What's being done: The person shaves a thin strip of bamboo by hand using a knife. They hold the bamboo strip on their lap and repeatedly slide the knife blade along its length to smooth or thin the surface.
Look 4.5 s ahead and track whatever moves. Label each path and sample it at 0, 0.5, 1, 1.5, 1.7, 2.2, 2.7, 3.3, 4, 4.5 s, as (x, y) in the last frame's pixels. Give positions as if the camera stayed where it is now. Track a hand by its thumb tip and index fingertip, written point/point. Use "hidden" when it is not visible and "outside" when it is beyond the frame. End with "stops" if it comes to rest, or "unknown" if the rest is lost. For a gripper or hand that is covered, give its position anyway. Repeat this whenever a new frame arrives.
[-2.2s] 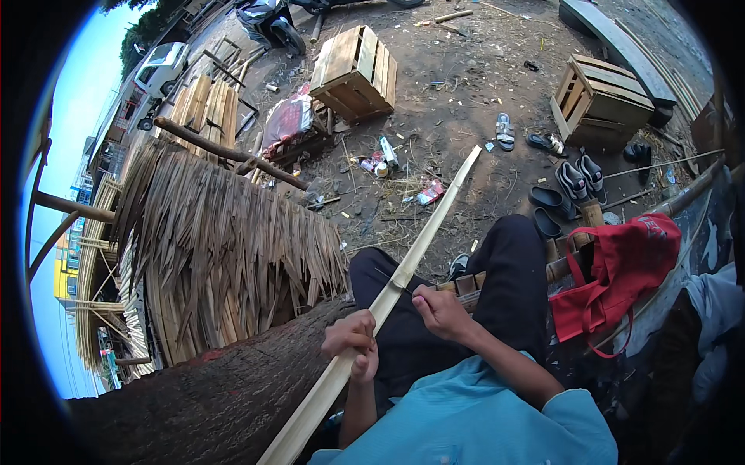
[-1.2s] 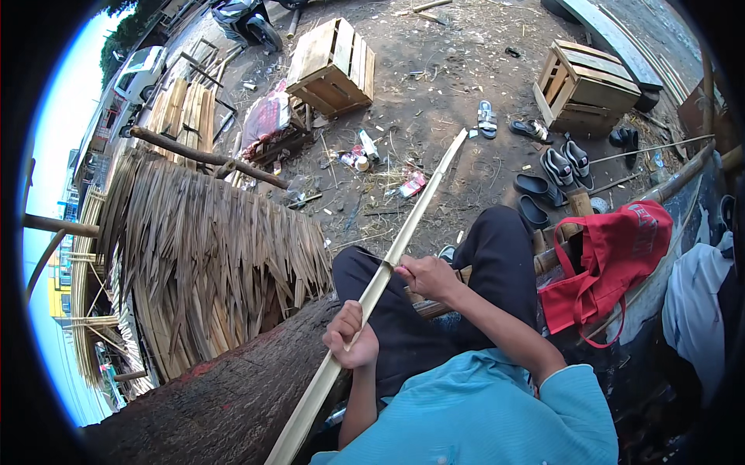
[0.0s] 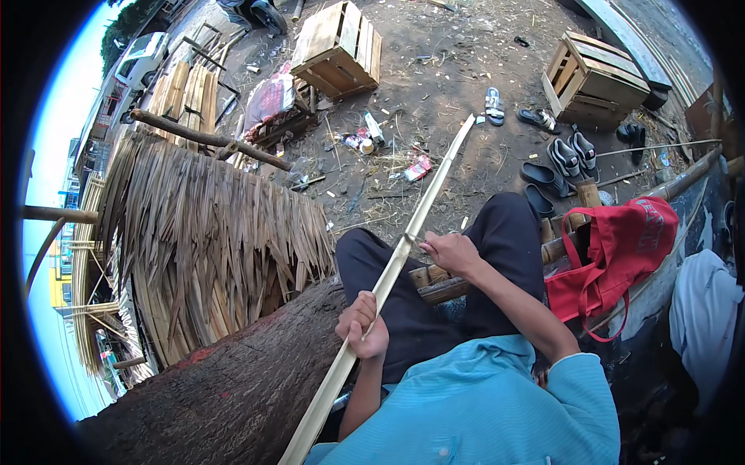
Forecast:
small knife with pink handle: (416, 242) (395, 252) (413, 242) (382, 262) (397, 250) (414, 236) (409, 250) (411, 246) (417, 227) (408, 234)
left hand: (357, 319)/(365, 328) (355, 319)/(362, 329) (356, 319)/(362, 328) (356, 319)/(362, 329) (358, 322)/(364, 331) (361, 320)/(366, 327) (360, 320)/(365, 330) (355, 313)/(359, 326) (380, 328)/(376, 316) (378, 327)/(379, 322)
right hand: (420, 243)/(433, 241) (406, 256)/(420, 253) (417, 243)/(428, 239) (397, 268)/(408, 263) (408, 255)/(418, 250) (419, 236)/(430, 235) (415, 250)/(424, 249) (419, 249)/(428, 251) (421, 230)/(431, 231) (415, 227)/(420, 229)

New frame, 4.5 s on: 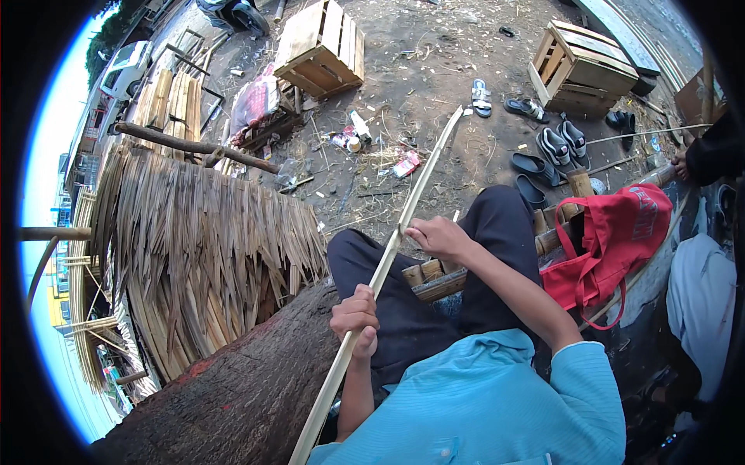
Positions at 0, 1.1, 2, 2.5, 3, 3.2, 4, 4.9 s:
long pale bamboo strip: (384, 265) (386, 273) (383, 272) (361, 258) (354, 290) (354, 296) (359, 296) (356, 288)
small knife with pink handle: (403, 231) (417, 218) (409, 239) (429, 213) (363, 311) (352, 326) (381, 282) (373, 267)
left hand: (377, 328)/(378, 323) (354, 316)/(363, 328) (353, 309)/(361, 321) (313, 319)/(313, 292) (266, 377)/(306, 373) (265, 374)/(307, 377) (273, 374)/(315, 376) (263, 376)/(306, 374)
right hand: (410, 224)/(415, 226) (422, 217)/(431, 223) (415, 241)/(423, 246) (434, 214)/(439, 223) (375, 319)/(381, 314) (363, 334)/(378, 327) (386, 286)/(400, 284) (382, 283)/(393, 281)

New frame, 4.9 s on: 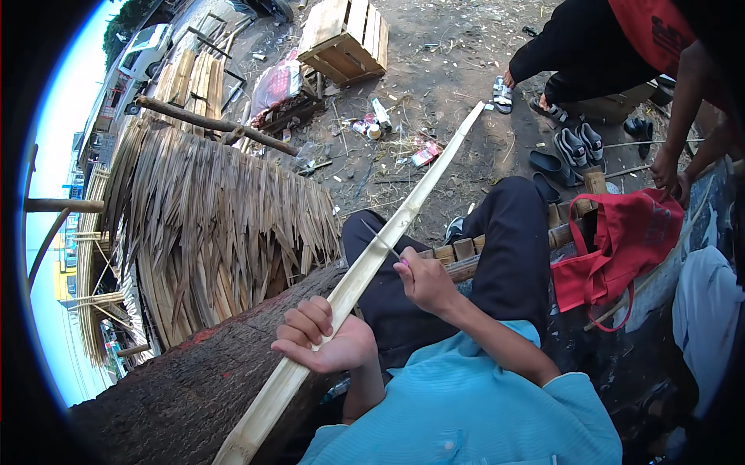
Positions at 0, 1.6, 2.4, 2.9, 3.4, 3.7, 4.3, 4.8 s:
long pale bamboo strip: (370, 260) (385, 235) (389, 266) (412, 278) (403, 273) (400, 270) (399, 278) (391, 289)
small knife with pink handle: (388, 246) (431, 225) (411, 245) (445, 261) (447, 246) (393, 299) (390, 305) (437, 288)
left hand: (269, 342)/(312, 344) (272, 325)/(309, 327) (334, 401)/(349, 340) (399, 418)/(378, 358) (375, 409)/(379, 359) (347, 386)/(370, 355) (355, 373)/(372, 358) (379, 373)/(383, 349)
right hand: (395, 263)/(406, 262) (439, 235)/(443, 244) (418, 244)/(423, 243) (450, 268)/(465, 271) (454, 252)/(466, 256) (406, 312)/(422, 304) (408, 308)/(430, 303) (431, 283)/(448, 286)

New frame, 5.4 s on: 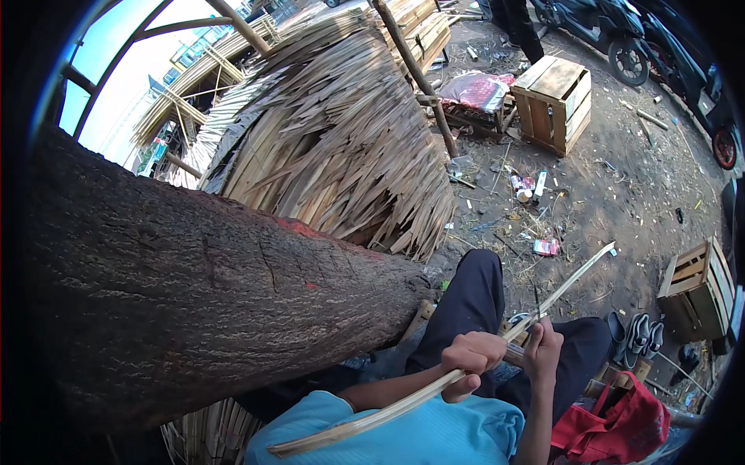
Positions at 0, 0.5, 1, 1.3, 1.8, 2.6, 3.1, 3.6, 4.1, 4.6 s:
long pale bamboo strip: (510, 335) (507, 327) (493, 326) (508, 333) (495, 316) (500, 299) (492, 299) (508, 309) (521, 302) (565, 253)
small knife with pink handle: (538, 308) (542, 298) (544, 305) (517, 335) (512, 314) (511, 304) (492, 298) (507, 307) (530, 309) (528, 308)
left hand: (474, 377)/(464, 370) (466, 366)/(460, 367) (454, 350)/(452, 358) (470, 358)/(462, 366) (431, 320)/(427, 342) (417, 294)/(421, 320) (420, 296)/(417, 320) (439, 310)/(434, 329) (447, 305)/(436, 323) (427, 189)/(447, 242)
right hand: (537, 317)/(535, 327) (537, 312)/(535, 323) (545, 310)/(543, 325) (515, 338)/(511, 345) (509, 317)/(512, 325) (514, 308)/(509, 316) (499, 312)/(502, 319) (511, 312)/(510, 321) (532, 310)/(531, 316) (532, 304)/(530, 310)

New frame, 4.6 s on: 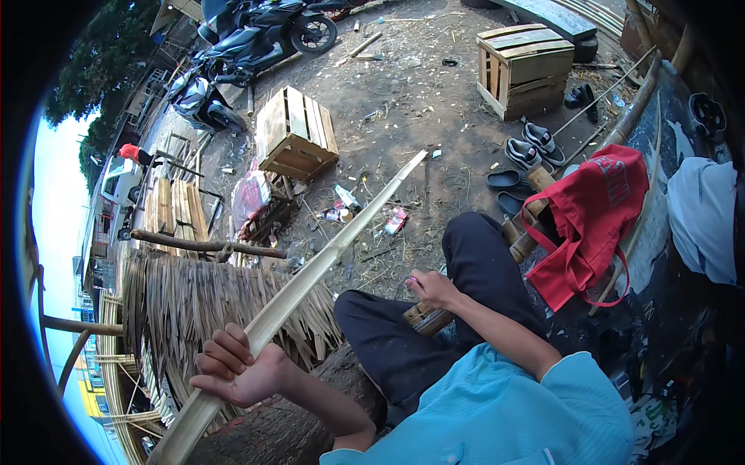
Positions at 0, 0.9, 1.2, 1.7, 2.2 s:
long pale bamboo strip: (305, 279) (287, 282) (242, 322) (197, 337) (222, 363)
small knife with pink handle: (411, 281) (410, 283) (419, 279) (428, 269) (412, 253)
left hand: (188, 372)/(229, 374) (206, 381)/(250, 347) (198, 364)/(227, 319) (183, 316)/(210, 295) (233, 406)/(203, 332)

